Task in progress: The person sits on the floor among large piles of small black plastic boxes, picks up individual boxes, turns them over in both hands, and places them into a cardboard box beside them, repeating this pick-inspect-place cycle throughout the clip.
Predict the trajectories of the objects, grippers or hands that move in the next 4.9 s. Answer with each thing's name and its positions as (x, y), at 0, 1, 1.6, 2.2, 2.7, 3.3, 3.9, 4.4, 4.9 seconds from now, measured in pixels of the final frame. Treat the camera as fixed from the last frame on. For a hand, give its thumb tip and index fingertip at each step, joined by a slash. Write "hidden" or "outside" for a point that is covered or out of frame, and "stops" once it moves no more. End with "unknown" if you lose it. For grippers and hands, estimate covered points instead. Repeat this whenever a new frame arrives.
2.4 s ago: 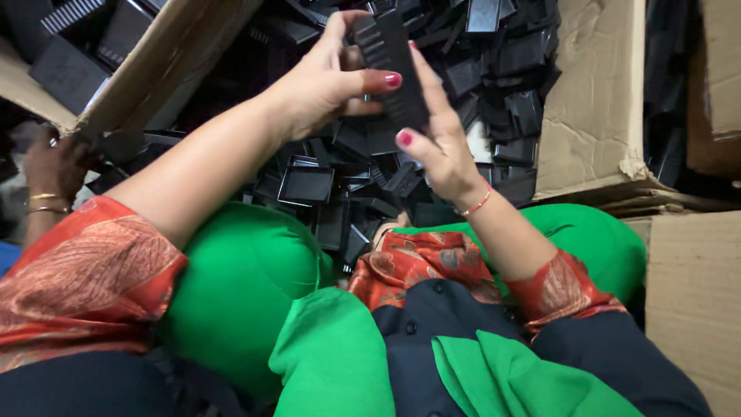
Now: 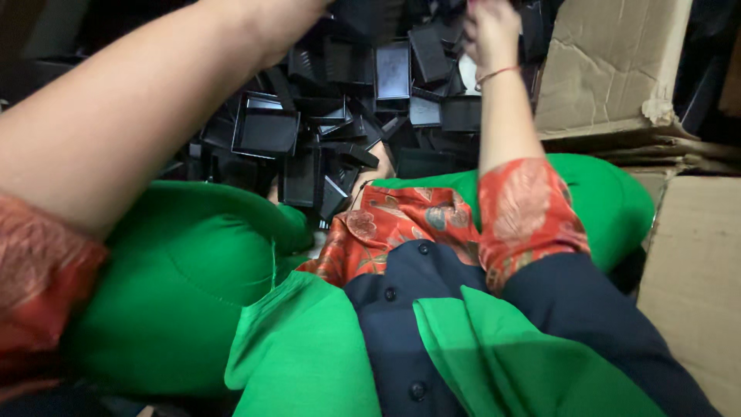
black ribbed plastic box half: (353, 17) outside outside (430, 47) outside outside hidden hidden hidden
left hand: (339, 6)/(328, 13) outside outside outside outside outside unknown

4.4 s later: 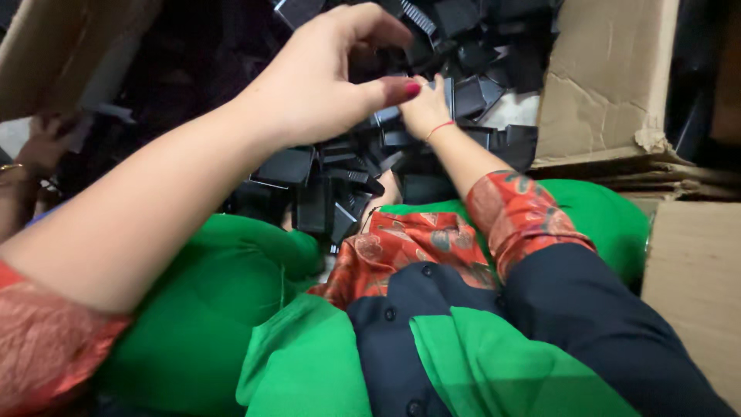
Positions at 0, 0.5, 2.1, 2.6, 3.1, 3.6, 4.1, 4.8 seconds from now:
black ribbed plastic box: hidden (372, 31) (359, 4) hidden hidden hidden hidden hidden
black ribbed plastic box half: hidden hidden hidden hidden hidden (315, 26) (313, 39) outside
left hand: (400, 81)/(393, 31) (367, 19)/(356, 28) outside unknown
right hand: (400, 118)/(401, 102) (397, 27)/(380, 16) (365, 62)/outside (451, 39)/(460, 33) (393, 144)/(420, 128) (350, 76)/(326, 35) (450, 105)/(475, 69) (386, 60)/outside

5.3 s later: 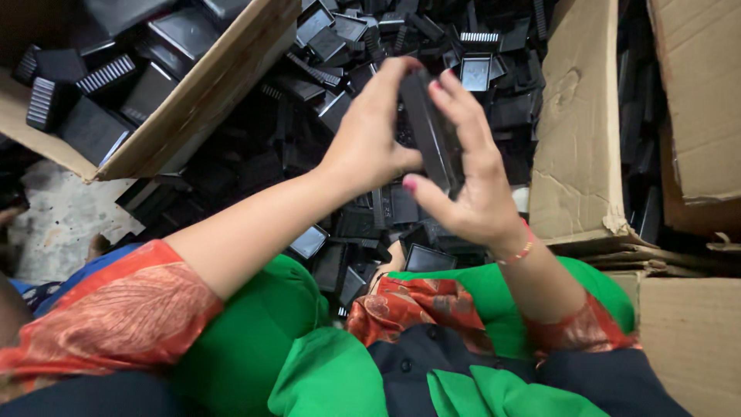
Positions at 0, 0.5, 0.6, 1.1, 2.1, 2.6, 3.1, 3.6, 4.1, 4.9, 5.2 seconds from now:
black ribbed plastic box half: (419, 127) (434, 102) (429, 97) (426, 108) (447, 85) hidden hidden hidden hidden hidden hidden
black plastic box lid: (440, 130) (454, 102) (447, 98) (439, 107) (457, 80) hidden hidden hidden hidden hidden hidden
black ribbed plastic box half: hidden hidden hidden hidden hidden hidden hidden (412, 91) (384, 72) (440, 81) (456, 78)
left hand: (430, 149)/(413, 60) (450, 157)/(432, 65) (450, 156)/(430, 59) (449, 145)/(413, 57) (462, 98)/(418, 21) unknown
right hand: (422, 186)/(442, 84) (460, 162)/(471, 96) (461, 162)/(470, 96) (443, 173)/(456, 102) (445, 134)/(457, 78) (493, 82)/(508, 55) (401, 197)/(413, 197) (427, 114)/(417, 111) (423, 138)/(433, 141) (473, 105)/(476, 60) (481, 111)/(490, 62)

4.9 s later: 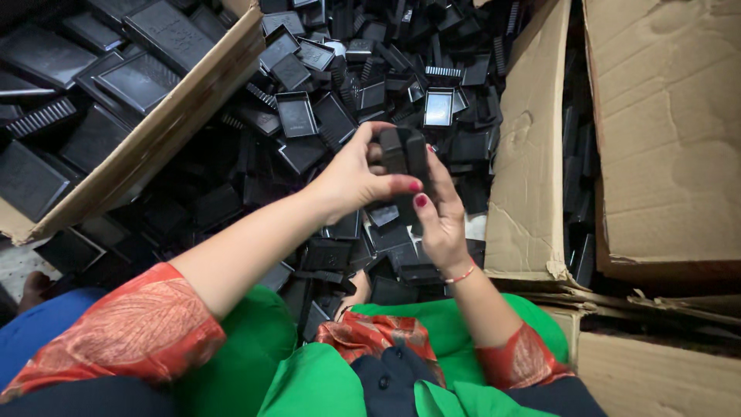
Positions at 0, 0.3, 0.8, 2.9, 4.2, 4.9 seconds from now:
black ribbed plastic box half: (394, 162) (407, 168) (411, 183) hidden hidden hidden
black plastic box lid: (417, 168) (425, 168) (421, 183) hidden hidden hidden
black ribbed plastic box: hidden hidden hidden (371, 166) (390, 141) (437, 164)
left hand: (412, 186)/(395, 130) (422, 201)/(409, 127) (424, 208)/(411, 139) (383, 199)/(356, 138) (389, 153)/(371, 99) (429, 197)/(429, 111)
right hand: (422, 194)/(426, 149) (429, 202)/(436, 159) (421, 227)/(433, 170) (392, 164)/(392, 165) (408, 166)/(410, 113) (446, 201)/(464, 146)

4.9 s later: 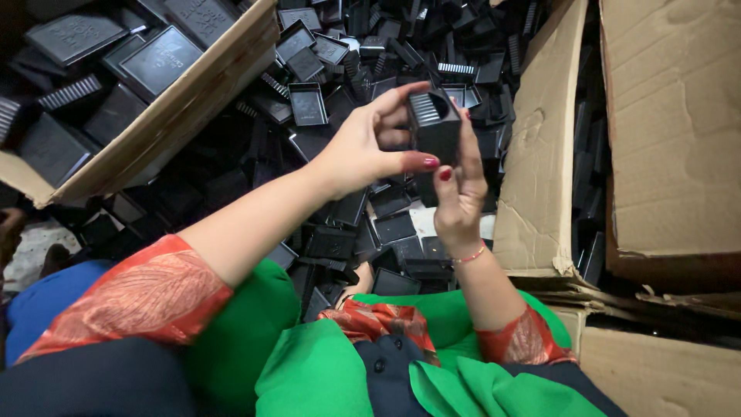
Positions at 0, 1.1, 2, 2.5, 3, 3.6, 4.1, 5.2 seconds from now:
black ribbed plastic box half: hidden hidden (340, 138) (361, 122) (338, 101) (402, 123) (406, 127) (405, 131)
black plastic box lid: hidden hidden hidden hidden (383, 132) (422, 115) (441, 118) (426, 130)
left hand: (425, 165)/(428, 80) (346, 125)/(330, 128) (363, 152)/(343, 115) (387, 160)/(370, 114) (365, 109)/(323, 64) (420, 137)/(398, 74) (431, 160)/(407, 78) (425, 181)/(406, 83)
right hand: (442, 170)/(462, 117) (416, 184)/(423, 169) (344, 147)/(332, 149) (431, 155)/(464, 144) (384, 125)/(379, 120) (441, 148)/(433, 97) (441, 155)/(459, 109) (429, 170)/(440, 122)

